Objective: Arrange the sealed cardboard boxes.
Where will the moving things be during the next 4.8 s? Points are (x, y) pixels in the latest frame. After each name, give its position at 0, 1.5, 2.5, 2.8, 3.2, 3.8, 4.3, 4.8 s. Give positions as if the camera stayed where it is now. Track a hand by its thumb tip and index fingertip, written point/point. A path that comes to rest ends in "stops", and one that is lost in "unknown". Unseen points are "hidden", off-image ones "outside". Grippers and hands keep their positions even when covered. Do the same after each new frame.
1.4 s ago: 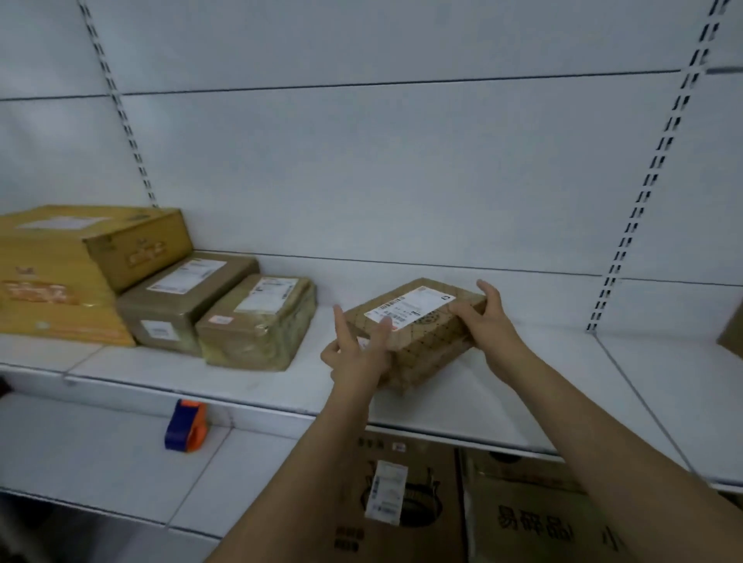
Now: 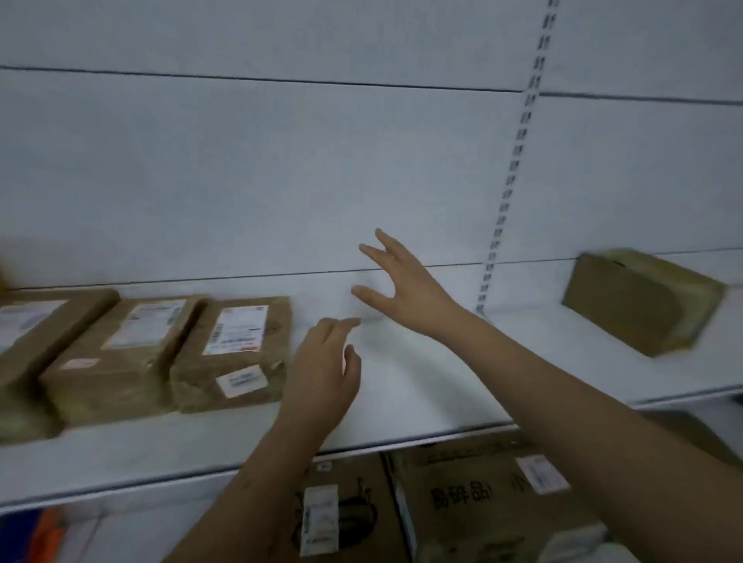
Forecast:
small brown parcel with yellow tape: (642, 300) (654, 299) (339, 333) (336, 340) stops
flat cardboard box with heater drawing: (346, 511) (346, 511) (346, 511) (346, 511) (346, 511) (325, 523) outside outside
left hand: (350, 346)/(358, 317) (612, 301)/(559, 300) (264, 396)/(254, 343) (263, 405)/(247, 342) outside outside outside outside
right hand: (355, 287)/(363, 243) (681, 325)/(667, 284) (342, 333)/(362, 296) (367, 340)/(375, 293) (363, 549)/(365, 522) outside outside outside

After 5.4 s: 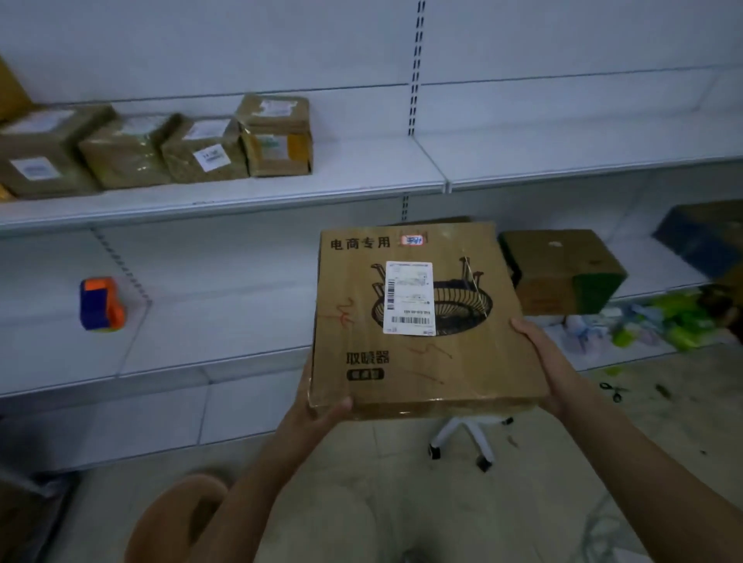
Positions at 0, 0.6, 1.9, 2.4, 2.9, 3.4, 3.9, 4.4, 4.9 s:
flat cardboard box with heater drawing: (420, 319) (428, 164) (255, 170) (234, 164) stops
large Lay's cardboard box: (435, 221) (435, 221) (435, 221) (435, 221) (441, 223) (453, 250) (504, 332) (644, 215) (588, 94)
left hand: (358, 398)/(330, 352) (378, 196)/(346, 157) (196, 161)/(163, 126) (365, 265)/(372, 268) (390, 283)/(356, 272) (376, 278)/(360, 280) (397, 330)/(377, 322) (482, 212)/(447, 185) outside
right hand: (510, 321)/(494, 325) (524, 140)/(510, 150) (320, 115)/(320, 120) (461, 224)/(454, 228) (482, 260)/(500, 252) (513, 254)/(511, 259) (629, 298)/(615, 306) outside outside

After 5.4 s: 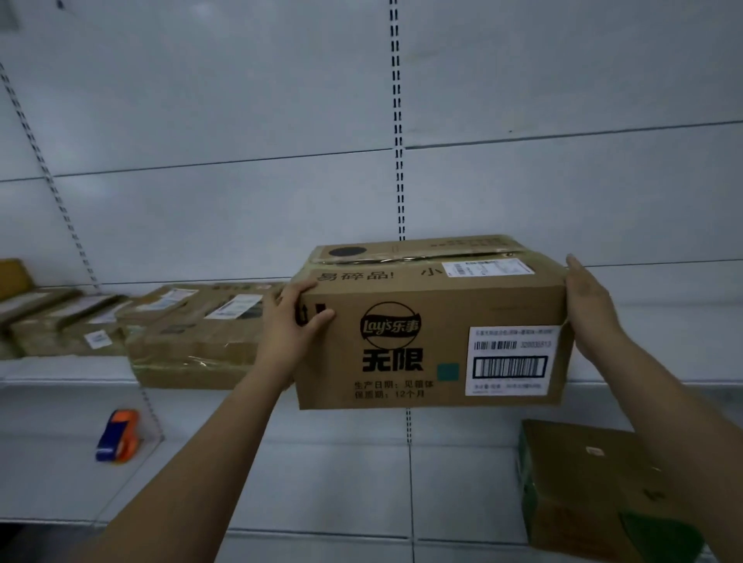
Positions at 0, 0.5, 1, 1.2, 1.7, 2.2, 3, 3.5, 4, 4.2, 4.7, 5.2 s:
large Lay's cardboard box: (432, 325) (405, 308) (569, 305) stops
green and brown fruit box: (604, 490) (604, 490) (604, 490) (604, 490) (609, 481) (704, 526) outside (707, 342) (655, 327) (613, 320) (593, 307) hidden
left hand: (333, 310)/(319, 281) (370, 310)/(364, 270) (567, 521)/(581, 501) (574, 509)/(556, 483) (583, 517)/(550, 505) (653, 497)/(621, 473) (724, 329)/(687, 283) (737, 356)/(702, 302) outside/(663, 285) (650, 316)/(627, 281) (655, 326)/(656, 289) outside
right hand: (573, 266)/(570, 254) (559, 248)/(555, 262) outside/(729, 431) (714, 451)/(727, 452) (696, 459)/(685, 481) outside outside outside outside (708, 272)/(680, 278) (711, 253)/(688, 250) outside

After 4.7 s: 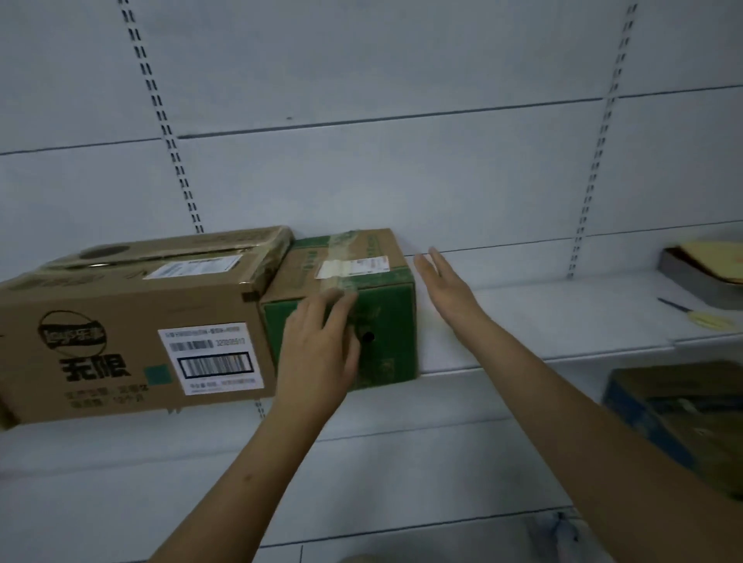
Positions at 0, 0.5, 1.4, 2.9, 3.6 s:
cardboard box with blue tape: (685, 418) (685, 418) (722, 421) (615, 387) (568, 343)
left hand: (351, 332)/(351, 293) (654, 531)/(664, 525) (710, 451)/(678, 456) (521, 327)/(477, 273) (605, 373)/(582, 297)
right hand: (415, 251)/(426, 245) outside outside outside (631, 263)/(629, 261)

